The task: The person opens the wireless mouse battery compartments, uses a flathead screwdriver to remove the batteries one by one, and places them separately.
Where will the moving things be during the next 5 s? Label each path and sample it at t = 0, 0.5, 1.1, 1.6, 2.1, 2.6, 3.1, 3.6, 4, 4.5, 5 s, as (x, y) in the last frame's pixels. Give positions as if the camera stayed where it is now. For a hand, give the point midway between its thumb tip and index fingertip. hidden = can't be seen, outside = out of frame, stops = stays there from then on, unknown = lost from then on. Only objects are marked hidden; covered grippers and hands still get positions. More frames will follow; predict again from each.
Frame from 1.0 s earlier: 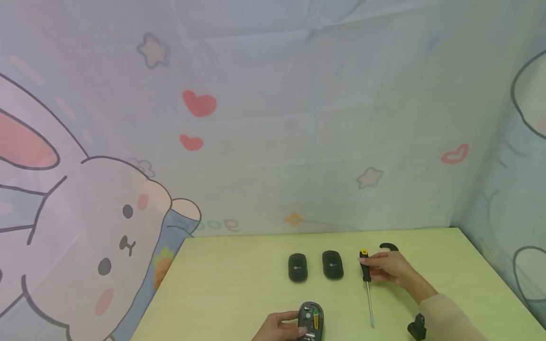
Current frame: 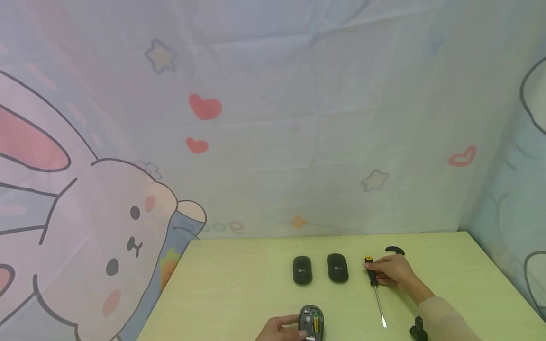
black wireless mouse: (311, 328) (311, 328) (311, 326) (310, 322) (311, 318) (313, 315) stops
green and gold battery: (317, 324) (316, 323) (317, 321) (316, 316) (316, 312) (319, 309) stops
left hand: (303, 318) (302, 318) (303, 316) (304, 312) (303, 309) (307, 305) (305, 302) (307, 303) (308, 302) (307, 305) (308, 307)
right hand: (361, 260) (359, 261) (362, 261) (360, 258) (345, 263) (332, 272) (314, 293) (311, 299) stops

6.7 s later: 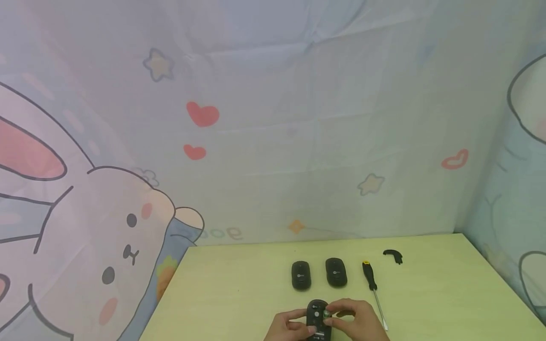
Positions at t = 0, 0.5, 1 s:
green and gold battery: (328, 314) (329, 309) (338, 296)
right hand: (320, 306) (324, 295) (333, 281)

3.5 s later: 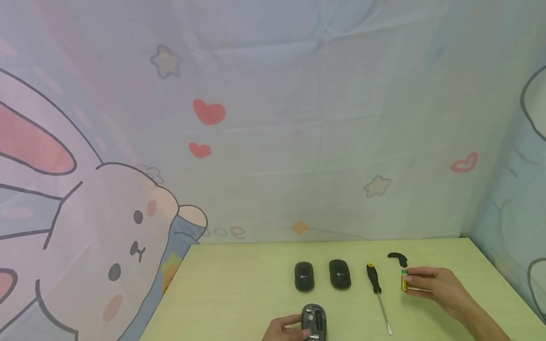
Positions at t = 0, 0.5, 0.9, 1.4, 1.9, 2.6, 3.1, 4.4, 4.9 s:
right hand: (393, 270) (393, 272) (395, 272) (397, 273) (398, 272) (397, 271) (395, 270) (375, 269) (348, 279)

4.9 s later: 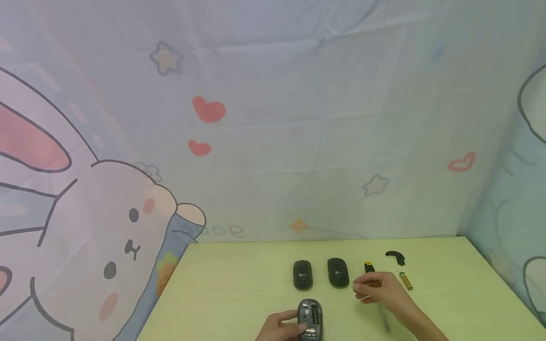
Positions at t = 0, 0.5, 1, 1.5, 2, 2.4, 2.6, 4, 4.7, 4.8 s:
black wireless mouse: (310, 321) (311, 316) (312, 315) (310, 314) (305, 314) (297, 307) (294, 304) (272, 282) (265, 277) (264, 278)
left hand: (302, 312) (304, 306) (304, 304) (302, 303) (297, 302) (288, 295) (286, 293) (265, 273) (258, 270) (258, 269)
right hand: (346, 278) (328, 292) (317, 305) (314, 303) (310, 303) (301, 296) (298, 294) (278, 274) (271, 271) (271, 271)

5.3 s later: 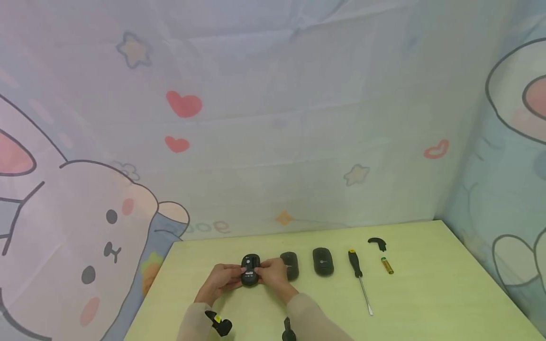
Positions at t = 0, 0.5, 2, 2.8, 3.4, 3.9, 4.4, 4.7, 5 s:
left hand: (244, 262) (243, 261) (237, 260) (263, 264) (276, 267) (283, 265) stops
right hand: (257, 263) (255, 260) (269, 255) (286, 264) (290, 267) (290, 264) (290, 264) (288, 264) (285, 264)

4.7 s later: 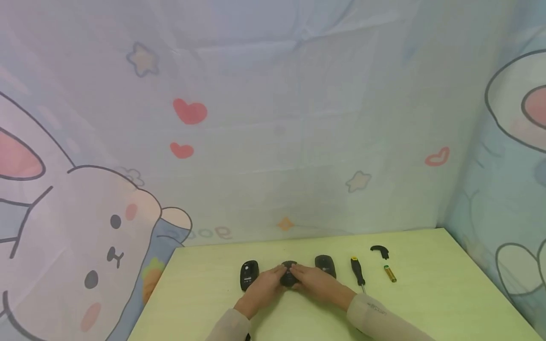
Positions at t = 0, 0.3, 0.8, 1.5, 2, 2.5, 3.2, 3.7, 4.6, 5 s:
black wireless mouse: (289, 274) (288, 275) (289, 280) (297, 293) (302, 296) (306, 299) (308, 300) stops
black battery cover: hidden hidden hidden (298, 278) (303, 280) (307, 282) (308, 283) stops
left hand: (285, 270) (284, 270) (284, 271) (291, 272) (293, 278) (298, 286) (300, 287) stops
right hand: (289, 270) (287, 270) (287, 269) (296, 275) (302, 276) (307, 278) (307, 283) (310, 285) (309, 278) (309, 277)

